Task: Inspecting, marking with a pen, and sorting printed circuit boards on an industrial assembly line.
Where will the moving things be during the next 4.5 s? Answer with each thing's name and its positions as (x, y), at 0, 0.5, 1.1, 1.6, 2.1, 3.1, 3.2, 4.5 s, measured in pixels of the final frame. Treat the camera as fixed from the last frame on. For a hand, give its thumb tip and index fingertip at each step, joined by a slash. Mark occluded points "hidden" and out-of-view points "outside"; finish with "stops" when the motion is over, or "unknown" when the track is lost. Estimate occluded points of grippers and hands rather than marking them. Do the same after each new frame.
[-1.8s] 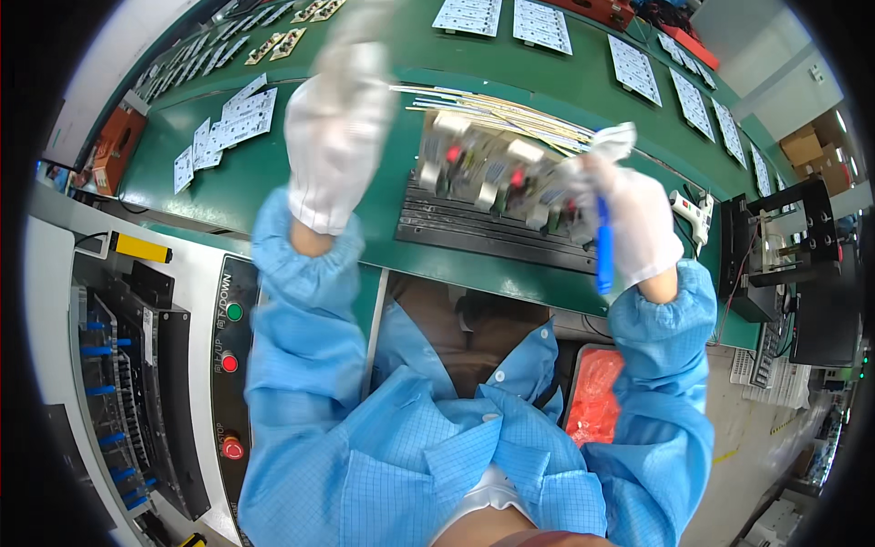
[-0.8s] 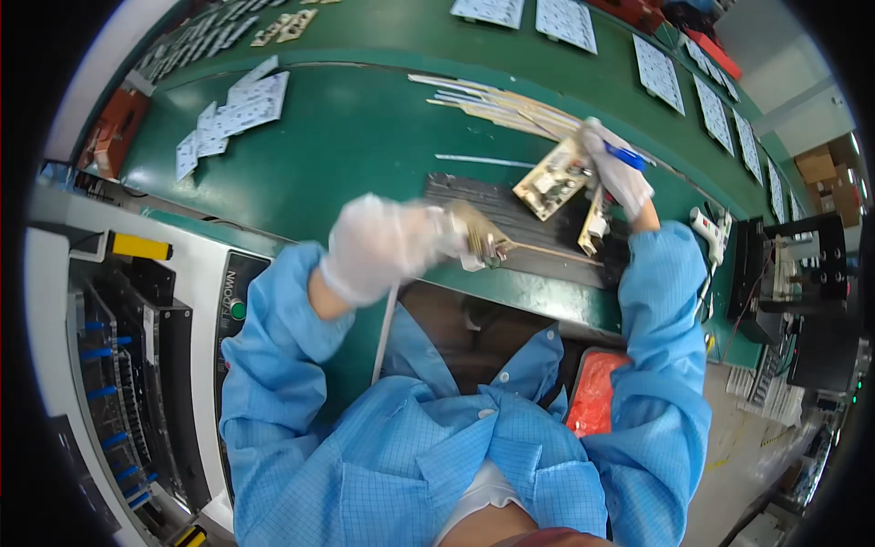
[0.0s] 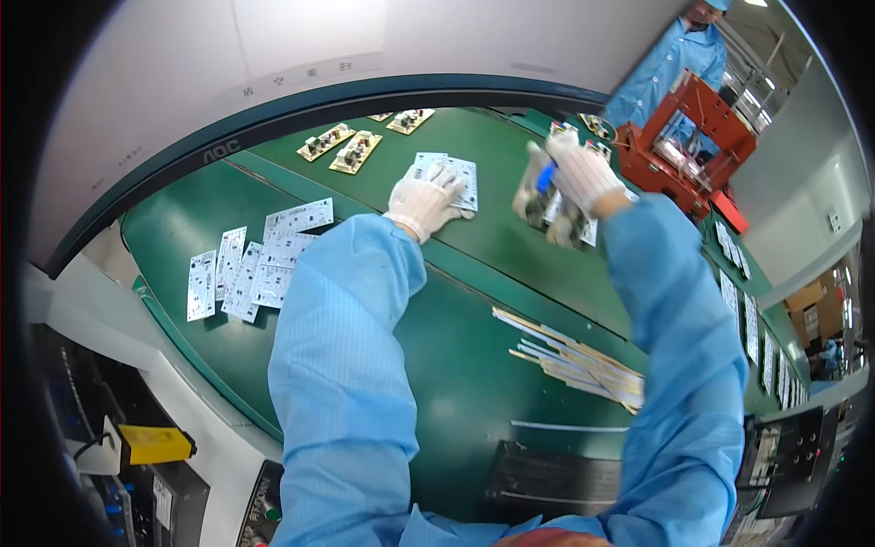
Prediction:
blue pen: (545, 176) (535, 124) (612, 405) (592, 391) (641, 504) (630, 368) (547, 408) (294, 544)
four-board circuit panel: (559, 197) (559, 197) (507, 237) (547, 175) (510, 213) (414, 408) (429, 458) (158, 475)
small circuit board: (533, 189) (465, 134) stops
small circuit board: (567, 219) (505, 146) stops
thin board edge strip: (574, 501) (574, 501) (574, 501) (574, 501) (608, 477) (589, 371) hidden hidden
thin board edge strip: (567, 427) (567, 427) (567, 427) (633, 359) (644, 374) hidden hidden hidden
left hand: (464, 214)/(464, 183) (472, 211)/(466, 184) (529, 287)/(536, 242) (543, 191)/(538, 182) (447, 269)/(444, 211) (476, 432)/(452, 384) (408, 462)/(410, 452) unknown
right hand: (546, 160)/(555, 155) (522, 120)/(529, 130) (587, 378)/(590, 338) (590, 372)/(611, 350) (642, 486)/(644, 481) (610, 355)/(616, 345) (528, 397)/(529, 361) (234, 518)/(205, 496)

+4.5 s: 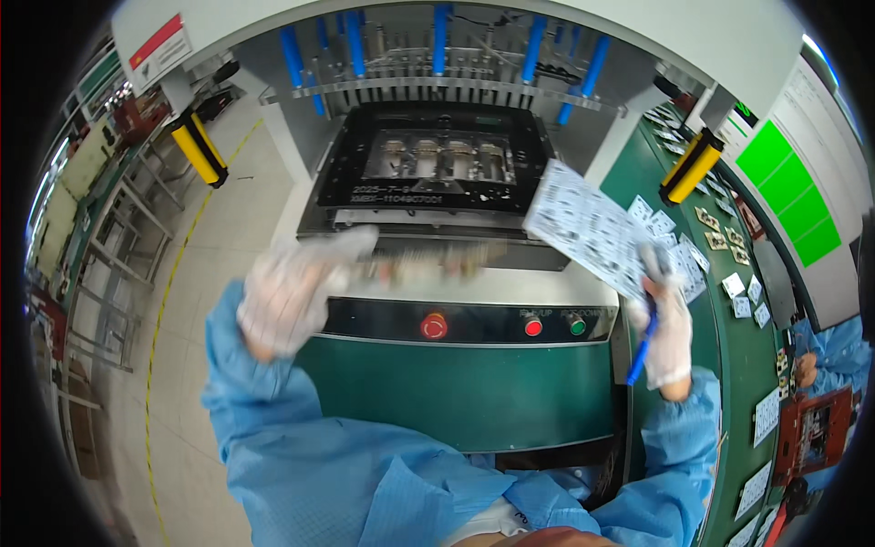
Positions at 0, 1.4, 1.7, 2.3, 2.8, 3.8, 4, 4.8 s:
blue pen: (643, 342) (449, 196) (580, 252) (534, 401) (514, 447) outside outside outside
four-board circuit panel: (595, 230) (438, 158) (443, 158) (443, 158) hidden hidden hidden hidden
four-board circuit panel: (417, 260) (444, 397) (444, 397) (444, 397) (473, 364) (712, 502) (708, 501) (700, 500)
left hand: (350, 270)/(362, 242) (325, 313)/(307, 292) (316, 326)/(306, 305) (308, 325)/(295, 304) (381, 358)/(334, 320) (726, 452)/(724, 463) (723, 451)/(718, 463) (718, 445)/(717, 456)
right hand: (627, 299)/(642, 276) (431, 168)/(434, 164) (550, 194)/(542, 186) (529, 364)/(540, 345) (503, 396)/(506, 379) (675, 533)/outside (680, 523)/(670, 539) outside

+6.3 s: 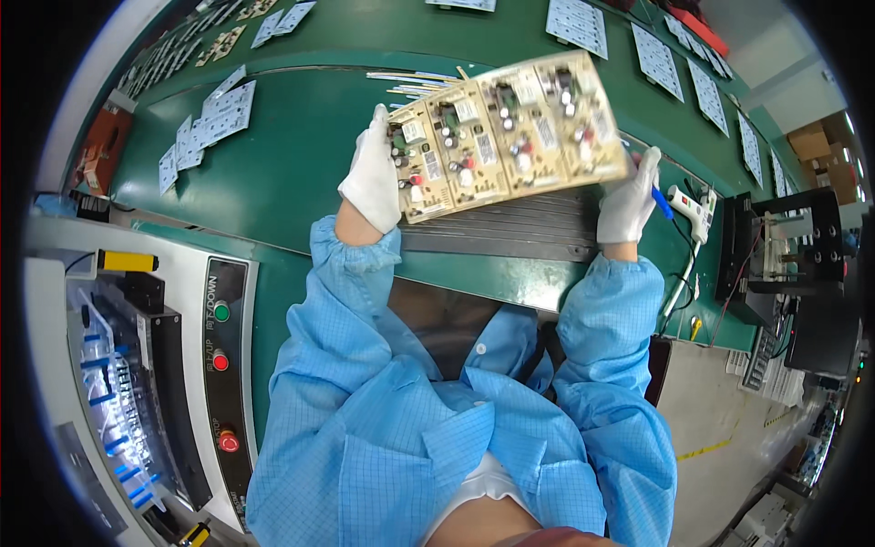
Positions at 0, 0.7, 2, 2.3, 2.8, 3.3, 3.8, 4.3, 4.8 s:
blue pen: (658, 198) (529, 315) (550, 236) (580, 178) (574, 123) (578, 126) (694, 200) outside outside
four-board circuit panel: (499, 137) (349, 60) (486, 226) hidden hidden hidden hidden hidden hidden
small circuit board: hidden hidden hidden hidden hidden (344, 134) (335, 68) (331, 24) (325, 21)
small circuit board: hidden hidden hidden (457, 217) (466, 220) (363, 100) outside (357, 15) (347, 13)
small circuit board: hidden hidden hidden (528, 181) (495, 94) (513, 91) (574, 179) (436, 23) outside
small circuit board: hidden hidden hidden (564, 231) (488, 162) (484, 152) (569, 218) (355, 12) outside
thin board edge strip: hidden hidden hidden (512, 236) (512, 236) (512, 236) (519, 243) (421, 74) (417, 55)
left hand: (378, 110)/(421, 117) (252, 127)/(299, 95) (456, 234)/(416, 228) (449, 219)/(413, 210) (447, 204)/(418, 196) (343, 77)/(349, 81) (367, 10)/(357, 10) (362, 45)/(368, 30) (352, 33)/(355, 26)
right hand: (655, 148)/(619, 151) (465, 266)/(467, 254) (517, 180)/(542, 168) (549, 141)/(558, 140) (554, 78)/(531, 95) (571, 92)/(544, 108) (635, 104)/(630, 114) outside outside

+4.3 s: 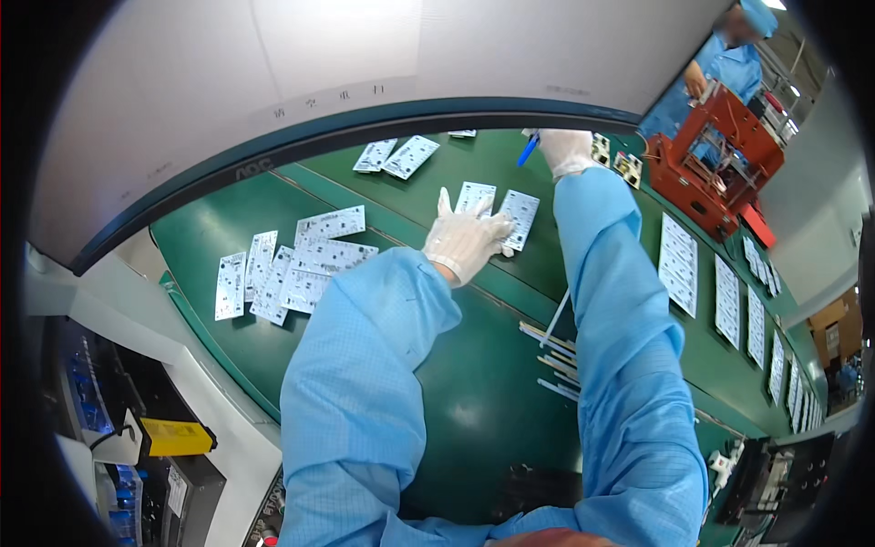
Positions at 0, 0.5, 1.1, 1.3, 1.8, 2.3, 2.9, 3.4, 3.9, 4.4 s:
blue pen: (528, 150) (577, 188) (610, 245) (604, 233) (670, 242) (749, 420) (492, 423) (516, 446) outside (153, 462)
four-board circuit panel: hidden hidden hidden hidden hidden (117, 487) (117, 487) (118, 462) outside outside
four-board circuit panel: (588, 202) (587, 201) (575, 211) (571, 207) (616, 203) (705, 335) (417, 387) (434, 402) (314, 509) (120, 453)
small circuit board: (621, 313) (538, 164) stops
small circuit board: (563, 275) (461, 126) (461, 126) (461, 126) (461, 126) (461, 126) hidden hidden hidden hidden
thin board edge strip: (555, 317) (554, 288) (550, 259) (577, 268) hidden hidden hidden hidden hidden hidden
left hand: (500, 246)/(509, 226) (496, 228)/(499, 216) (550, 294)/(567, 273) (552, 303)/(577, 281) (600, 412)/(616, 406) (586, 399)/(624, 397) outside (130, 485)/(116, 460) outside outside
right hand: (533, 134)/(539, 131) (560, 178)/(579, 174) (593, 244)/(597, 209) (591, 232)/(595, 202) (654, 226)/(661, 222) (746, 390)/(760, 368) (475, 411)/(455, 374) (483, 418)/(467, 383) outside (139, 465)/(122, 447)

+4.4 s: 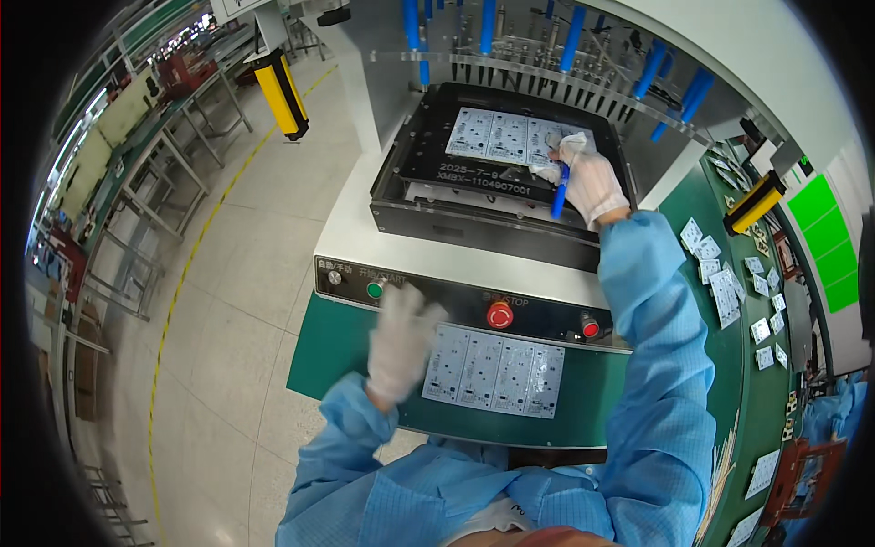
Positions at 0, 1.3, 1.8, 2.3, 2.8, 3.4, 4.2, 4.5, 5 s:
blue pen: (561, 191) (533, 170) (624, 385) (498, 422) (606, 427) (628, 511) outside outside outside
four-board circuit panel: (492, 372) (492, 372) (492, 372) (492, 371) (579, 350) (714, 524) (716, 517) (715, 515) (706, 515)
left hand: (428, 331)/(433, 319) (382, 269)/(385, 249) (360, 298)/(359, 280) (352, 303)/(345, 275) (468, 372)/(460, 334) (727, 456)/(725, 470) (749, 450)/(738, 469) (749, 452)/(738, 467) (743, 447)/(729, 464)
right hand: (545, 173)/(553, 153) (512, 144)/(525, 150) (642, 342)/(636, 347) (496, 392)/(508, 375) (606, 384)/(597, 363) (701, 535)/(710, 545) outside outside outside

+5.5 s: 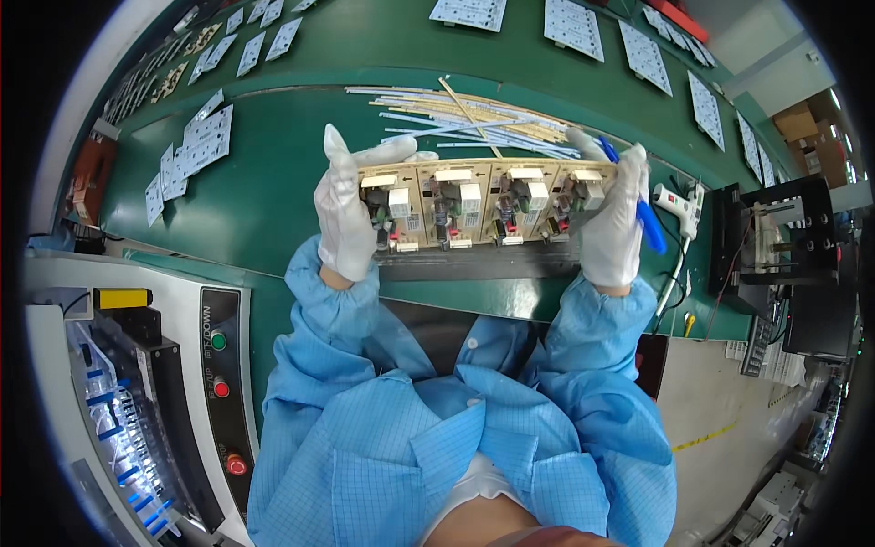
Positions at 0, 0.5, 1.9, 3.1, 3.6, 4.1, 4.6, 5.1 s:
blue pen: (633, 196) (622, 212) (524, 241) (582, 228) (544, 269) (513, 178) (585, 128) (601, 153)
four-board circuit panel: (485, 204) (483, 232) (259, 87) (452, 180) (465, 236) hidden hidden hidden
pair of small circuit boards: hidden hidden hidden hidden hidden (462, 270) (420, 228) (343, 32)
small circuit board: hidden hidden hidden hidden hidden (476, 191) (516, 98) (526, 124)
small circuit board: hidden hidden hidden hidden hidden (532, 222) (527, 172) (534, 192)
left hand: (317, 152)/(401, 152) (363, 168)/(410, 175) (185, 187)/(215, 161) (340, 134)/(328, 62) (432, 269)/(412, 256) (460, 275)/(407, 272) (387, 225)/(399, 214) (355, 32)/(337, 41)
right hand: (572, 170)/(587, 144) (585, 170)/(570, 166) (507, 209)/(530, 195) (548, 189)/(539, 184) (503, 241)/(510, 227) (477, 157)/(495, 146) (552, 86)/(529, 102) (572, 104)/(554, 111)

